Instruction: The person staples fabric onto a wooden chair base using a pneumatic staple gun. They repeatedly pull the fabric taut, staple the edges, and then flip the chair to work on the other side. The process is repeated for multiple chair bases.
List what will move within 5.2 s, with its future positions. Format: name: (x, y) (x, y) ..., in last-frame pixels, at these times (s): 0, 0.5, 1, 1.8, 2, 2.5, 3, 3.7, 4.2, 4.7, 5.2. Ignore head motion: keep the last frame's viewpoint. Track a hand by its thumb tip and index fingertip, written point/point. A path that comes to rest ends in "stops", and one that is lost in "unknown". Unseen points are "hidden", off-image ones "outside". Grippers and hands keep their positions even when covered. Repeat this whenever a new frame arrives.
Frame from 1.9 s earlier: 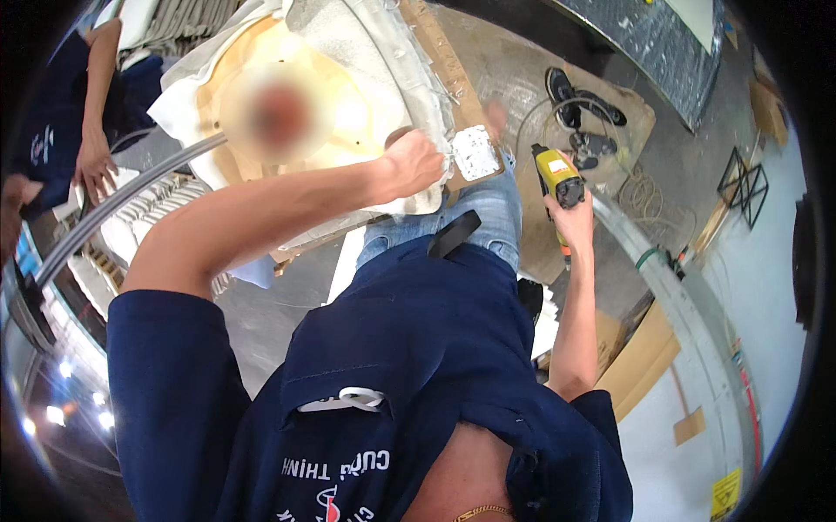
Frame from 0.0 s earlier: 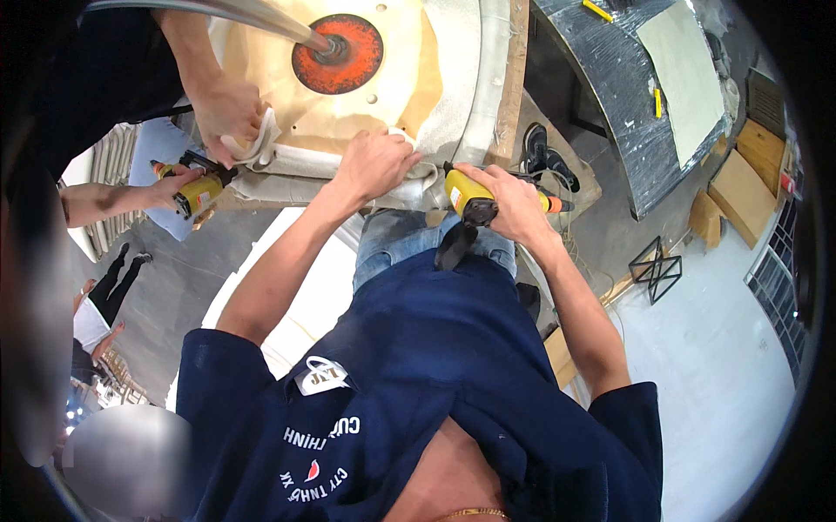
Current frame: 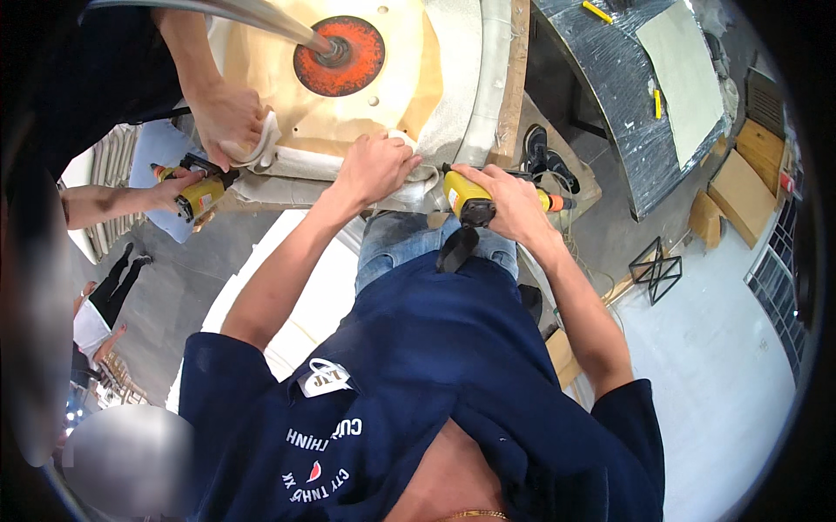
yellow pneumatic staple gun: (479, 197) (465, 168) (458, 148) (462, 112) (467, 120) (434, 103) hidden hidden (407, 115) (400, 125) (412, 104)
wooden chair seat with beige fabric: (347, 73) (344, 70) (340, 68) (342, 56) stops
left hand: (419, 159)/(399, 162) (413, 162)/(402, 170) (416, 156)/(408, 165) (415, 160)/(407, 166) (420, 175)/(377, 160) (447, 176)/(391, 159) (454, 180)/(418, 141) (446, 182)/(405, 142) (404, 176)/(359, 147) (403, 186)/(369, 155) (416, 188)/(377, 156)
right hand: (472, 208)/(458, 166) (471, 179)/(441, 145) (470, 157)/(431, 130) (463, 131)/(438, 101) (465, 124)/(441, 87) (434, 118)/(404, 88) (260, 288)/(216, 232) (238, 282)/(230, 254) (291, 296)/(291, 273) (390, 118)/(383, 97) (419, 121)/(408, 75)

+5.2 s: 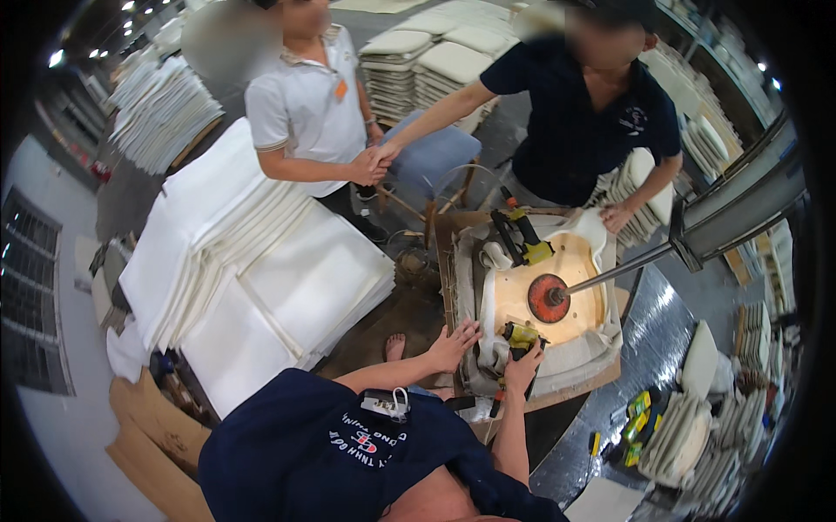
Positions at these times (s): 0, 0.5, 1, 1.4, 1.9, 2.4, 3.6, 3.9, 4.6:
yellow pneumatic staple gun: (521, 346) (548, 382) (545, 416) (544, 460) (613, 351) (604, 340) (569, 363) (557, 366) (534, 380)
left hand: (455, 362)/(480, 331) (451, 365)/(475, 331) (527, 359)/(527, 349) (587, 383)/(599, 365) (583, 369)/(590, 352) (571, 359)/(579, 345) (545, 349)/(554, 329) (538, 347)/(546, 328) (524, 345)/(537, 326)
right hand: (510, 353)/(538, 339) (540, 384)/(555, 378) (542, 412)/(541, 417) (543, 452)/(540, 455) (607, 354)/(606, 360) (597, 346)/(604, 360) (559, 369)/(565, 377) (547, 375)/(554, 378) (530, 390)/(538, 389)

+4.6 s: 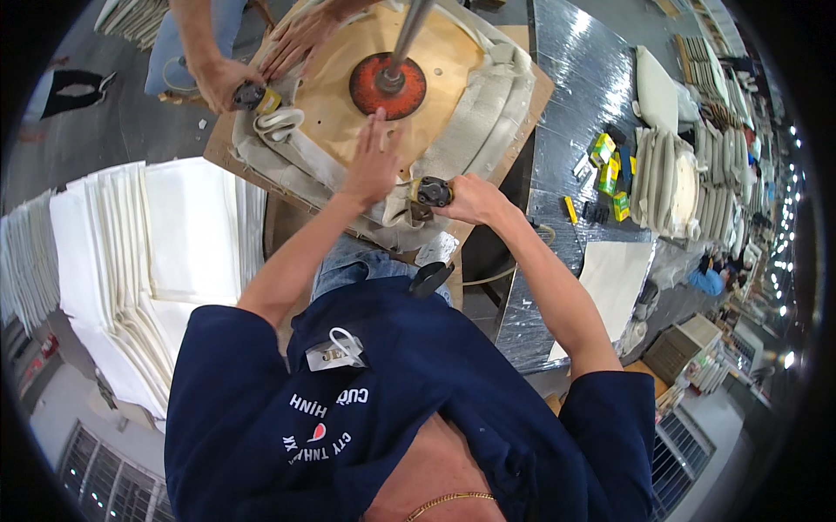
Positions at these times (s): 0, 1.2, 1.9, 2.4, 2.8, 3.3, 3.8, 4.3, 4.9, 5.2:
yellow pneumatic staple gun: (436, 194) (389, 262) (384, 230) (415, 252) (420, 250) (415, 230) (418, 223) (414, 254) (430, 200) (429, 194)
left hand: (398, 157)/(400, 126) (398, 202)/(401, 192) (395, 201)/(405, 198) (427, 205)/(435, 200) (439, 206)/(447, 204) (440, 210)/(446, 202) (450, 202)/(453, 194) (363, 268)/(388, 243) (424, 152)/(435, 183) (426, 146)/(428, 163)
right hand: (437, 213)/(450, 202) (376, 265)/(415, 252) (373, 236)/(405, 224) (400, 249)/(419, 241) (409, 238)/(413, 235) (402, 220)/(411, 219) (406, 218)/(411, 217) (398, 246)/(411, 238) (449, 250)/(465, 245) (570, 214)/(567, 215)

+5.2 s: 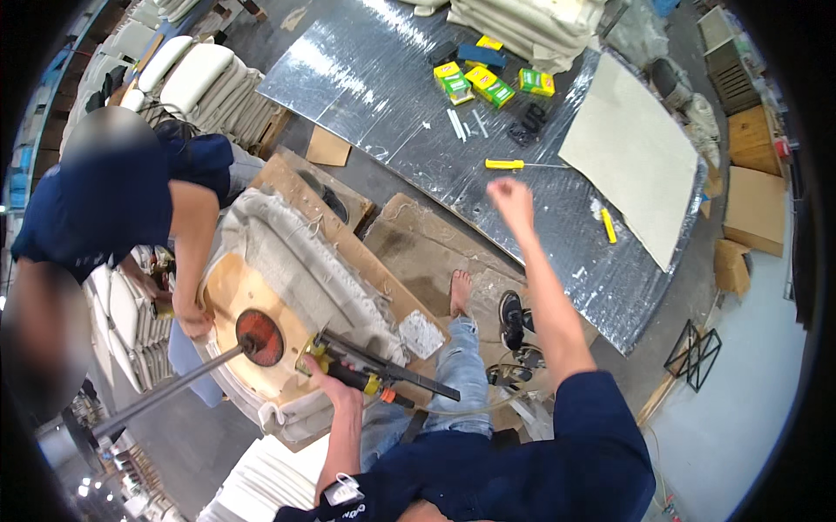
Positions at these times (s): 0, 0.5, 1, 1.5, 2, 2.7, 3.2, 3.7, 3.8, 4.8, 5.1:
yellow pneumatic staple gun: (346, 369) (341, 361) (326, 409) (324, 485) (296, 470) (338, 436) (383, 388) (378, 360) (374, 353) (383, 362) (375, 358)
strip of staples: (479, 124) (493, 121) (318, 374) (315, 481) hidden hidden hidden hidden hidden hidden hidden
left hand: (299, 356)/(324, 351) (302, 360)/(332, 355) (290, 415)/(317, 393) (299, 491)/(316, 475) (274, 470)/(290, 455) (327, 449)/(337, 433) (358, 333)/(348, 295) (363, 321)/(356, 282) (363, 320)/(355, 280) (375, 399)/(362, 369) (373, 400)/(356, 372)
right hand: (489, 193)/(493, 192) (493, 136)/(498, 133) (361, 370)/(356, 359) (347, 472)/(345, 465) (330, 479)/(318, 456) (336, 447)/(345, 428) (374, 396)/(393, 386) (369, 368)/(391, 358) (365, 365)/(390, 350) (375, 374)/(392, 376) (373, 372)/(388, 378)

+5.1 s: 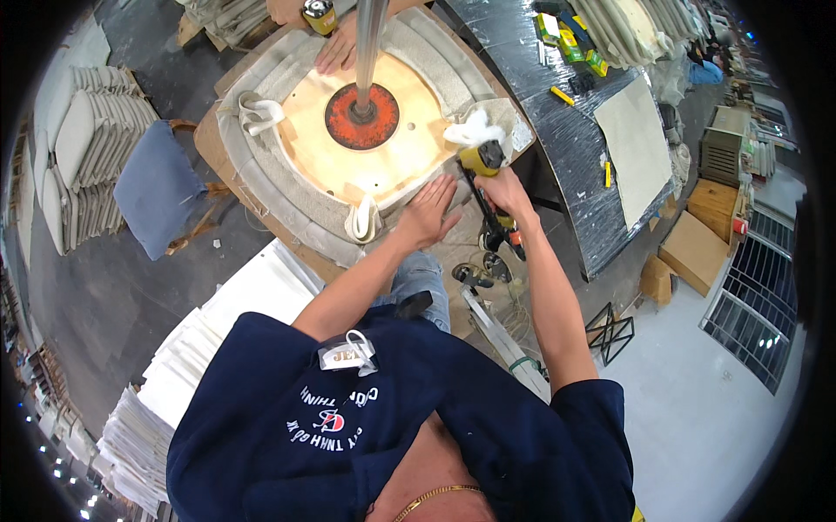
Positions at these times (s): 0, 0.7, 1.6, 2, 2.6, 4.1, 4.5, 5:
yellow pneumatic staple gun: (485, 171) (468, 189) (438, 206) (422, 211) (390, 214) (568, 204) (576, 164) (577, 169)
wooden chair seat with beige fabric: (364, 127) (364, 127) (364, 127) (364, 127) (364, 127) (379, 122) (440, 101) (536, 69)
padded seat mould on a swivel board: (363, 141) (363, 141) (363, 141) (363, 141) (363, 141) (364, 132) (345, 134) (366, 118)
left hand: (458, 218)/(452, 182) (441, 226)/(431, 192) (424, 245)/(405, 208) (411, 258)/(396, 219) (292, 223)/(298, 214) (341, 226)/(298, 239) (428, 234)/(389, 235) (478, 179)/(452, 152)
right hand: (478, 184)/(486, 194) (462, 196)/(470, 210) (433, 214)/(443, 226) (415, 223)/(425, 235) (395, 235)/(407, 229) (555, 202)/(557, 204) (566, 174)/(583, 164) (596, 129)/(601, 132)

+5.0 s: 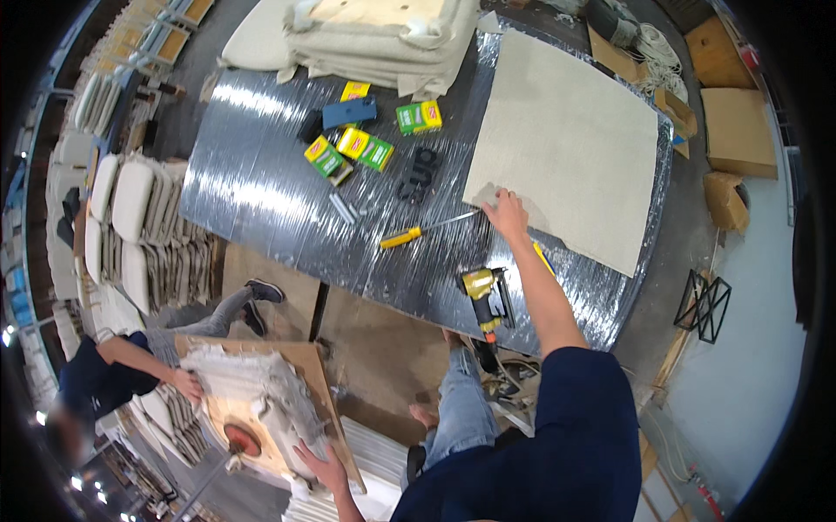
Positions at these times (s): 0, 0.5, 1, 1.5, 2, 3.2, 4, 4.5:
beige fabric sheet: (567, 146) (578, 150) (568, 182) (336, 417) (273, 421) (128, 489) (242, 425) (237, 410)
left hand: (329, 449)/(299, 443) (327, 447)/(301, 435) (496, 412)/(482, 356) outside/(315, 514) (311, 467)/(286, 455) (145, 519)/(137, 515) (290, 473)/(285, 467) (273, 462)/(277, 462)
right hand: (486, 208)/(500, 199) (527, 174)/(532, 181) (652, 286)/(638, 242) outside (182, 513)/(167, 495) (67, 382)/(63, 380) (281, 363)/(273, 349) (277, 326)/(280, 310)

